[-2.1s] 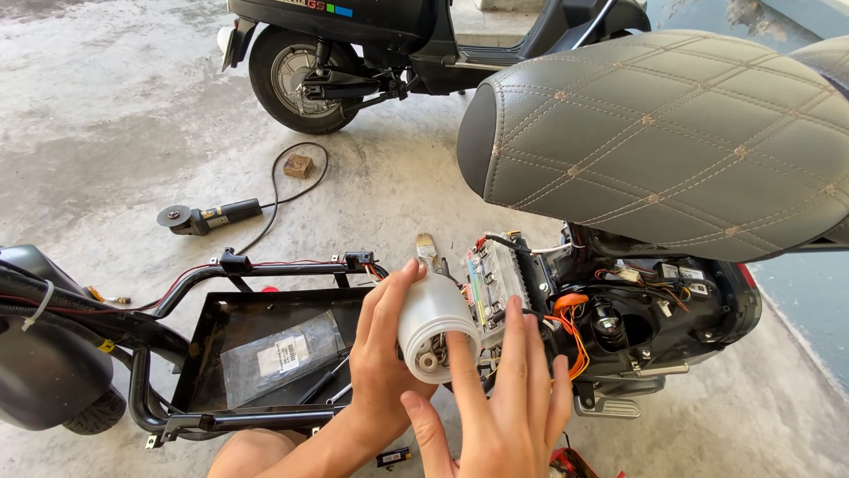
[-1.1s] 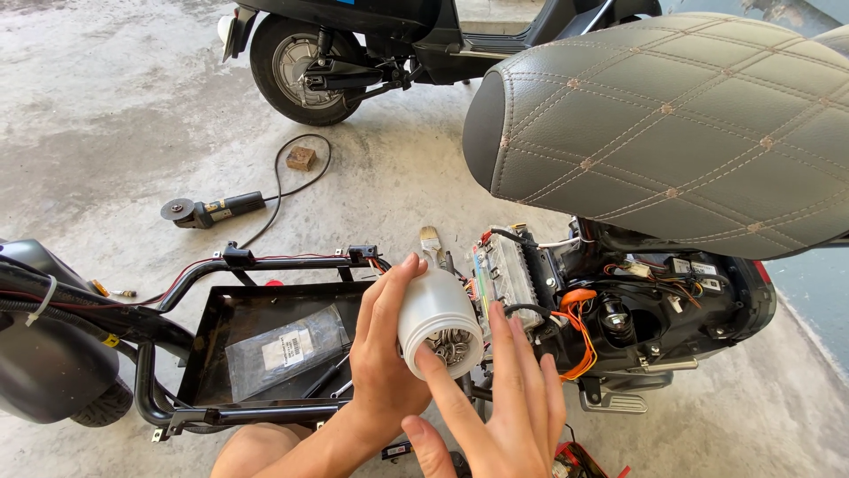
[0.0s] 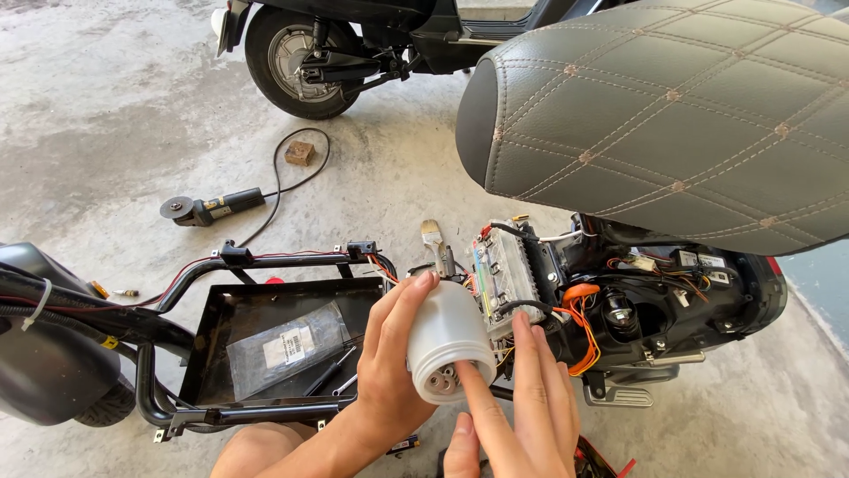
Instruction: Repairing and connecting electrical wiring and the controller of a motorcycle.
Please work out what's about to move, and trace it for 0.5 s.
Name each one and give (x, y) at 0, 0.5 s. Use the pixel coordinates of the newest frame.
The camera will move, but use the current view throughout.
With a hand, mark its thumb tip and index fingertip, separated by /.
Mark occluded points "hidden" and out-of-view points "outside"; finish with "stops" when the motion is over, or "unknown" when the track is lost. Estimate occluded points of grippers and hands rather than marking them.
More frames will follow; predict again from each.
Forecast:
right hand: (475, 420)/(468, 356) (464, 436)/(463, 354)

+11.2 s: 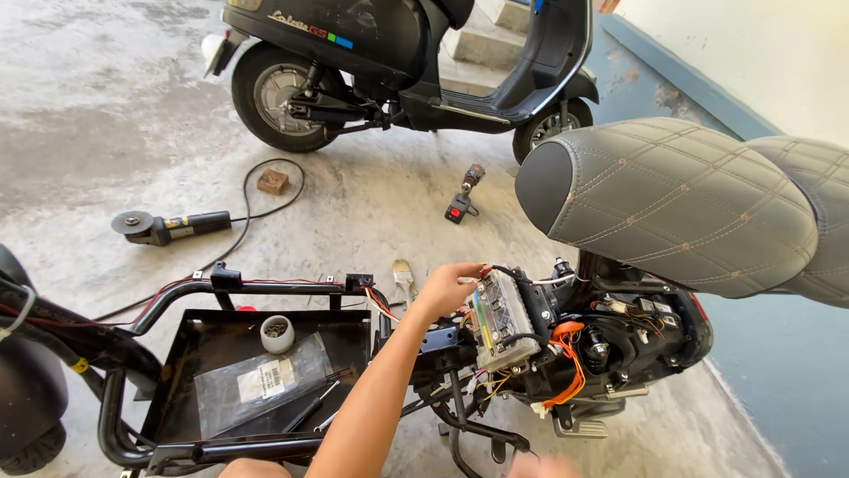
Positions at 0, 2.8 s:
left hand: (472, 285)/(485, 266) (515, 282)/(506, 274)

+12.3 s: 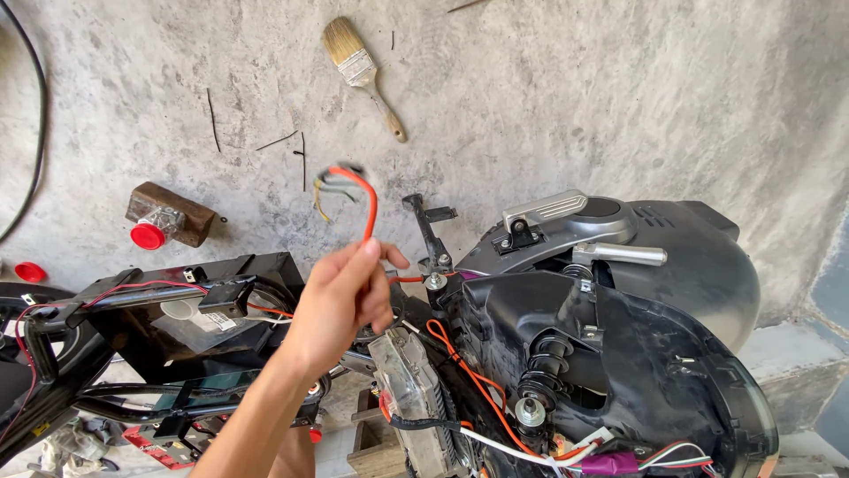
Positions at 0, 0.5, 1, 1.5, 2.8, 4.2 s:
orange motor cable with colored leads and white plug: (371, 219) (317, 399) (333, 414) (397, 363) (469, 440) (491, 378)
left hand: (375, 244)/(402, 268) (351, 412)/(376, 427) (366, 385)/(396, 429) (392, 367)/(427, 363) (422, 461)/(430, 467) (506, 397)/(499, 391)

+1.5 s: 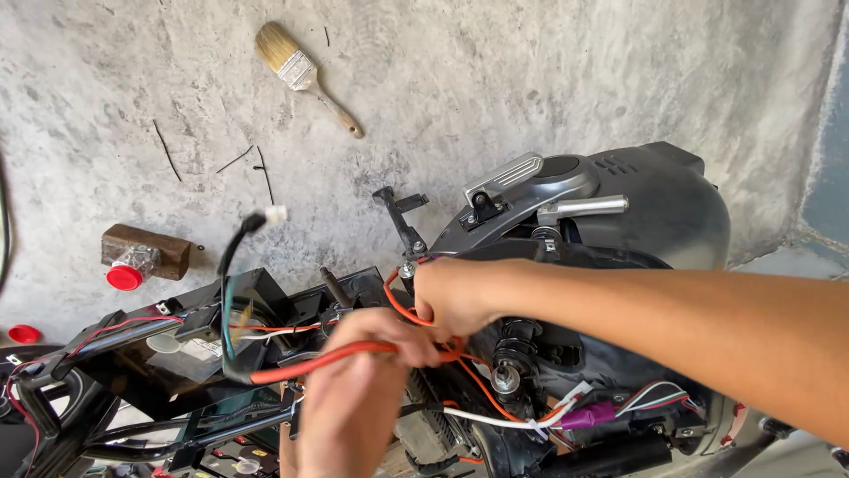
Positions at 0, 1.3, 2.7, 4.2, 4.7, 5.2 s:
orange motor cable with colored leads and white plug: (365, 348) (457, 415) (470, 349) (507, 405) (508, 397) (495, 392)
left hand: (343, 348)/(383, 339) (408, 443)/(419, 448) (476, 362)/(472, 358) unknown
right hand: (448, 334)/(452, 331) (420, 311)/(419, 303) (423, 300)/(413, 295) (370, 236)/(407, 240) (367, 228)/(405, 240) (368, 235)/(391, 233)

